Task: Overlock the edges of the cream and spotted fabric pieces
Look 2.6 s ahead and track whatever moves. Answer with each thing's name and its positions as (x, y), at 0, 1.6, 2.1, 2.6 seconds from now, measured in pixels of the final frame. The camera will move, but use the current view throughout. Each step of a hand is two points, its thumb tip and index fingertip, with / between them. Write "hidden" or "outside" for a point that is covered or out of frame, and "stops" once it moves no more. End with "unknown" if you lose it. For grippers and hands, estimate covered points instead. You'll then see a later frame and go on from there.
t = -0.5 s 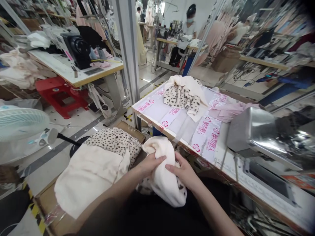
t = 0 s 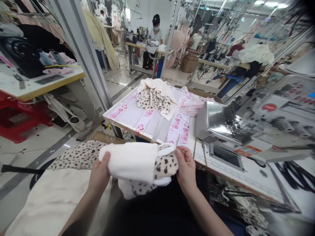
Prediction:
cream and spotted fleece piece with ears: (140, 167) (146, 172) (152, 174) (146, 171)
left hand: (109, 151)/(112, 149) (116, 152)/(118, 155) (127, 156)/(129, 152) (121, 151)/(123, 147)
right hand: (179, 151)/(178, 148) (179, 158)/(177, 160) unknown

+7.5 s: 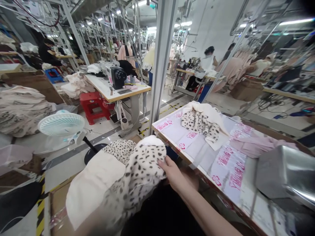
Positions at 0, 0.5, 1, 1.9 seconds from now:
cream and spotted fleece piece with ears: (138, 176) (143, 173) (169, 172) (138, 177)
right hand: (158, 160)/(157, 154) (158, 172)/(155, 169) (193, 144)/(196, 144) (180, 157)/(174, 158)

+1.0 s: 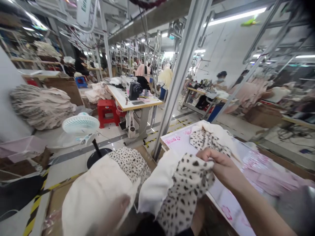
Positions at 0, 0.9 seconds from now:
cream and spotted fleece piece with ears: (177, 189) (143, 189)
left hand: (134, 190)/(136, 185) (103, 210)/(106, 208)
right hand: (204, 164)/(207, 164) (188, 176)/(181, 176)

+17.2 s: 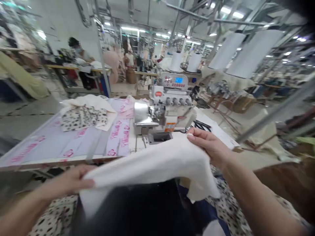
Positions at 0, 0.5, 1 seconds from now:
long cream fabric strip: (153, 164) (134, 152) (139, 140)
left hand: (96, 182)/(100, 177) (139, 111)/(137, 101) (141, 129)/(143, 123)
right hand: (188, 137)/(189, 139) (141, 178)/(141, 179) (152, 140)/(156, 131)

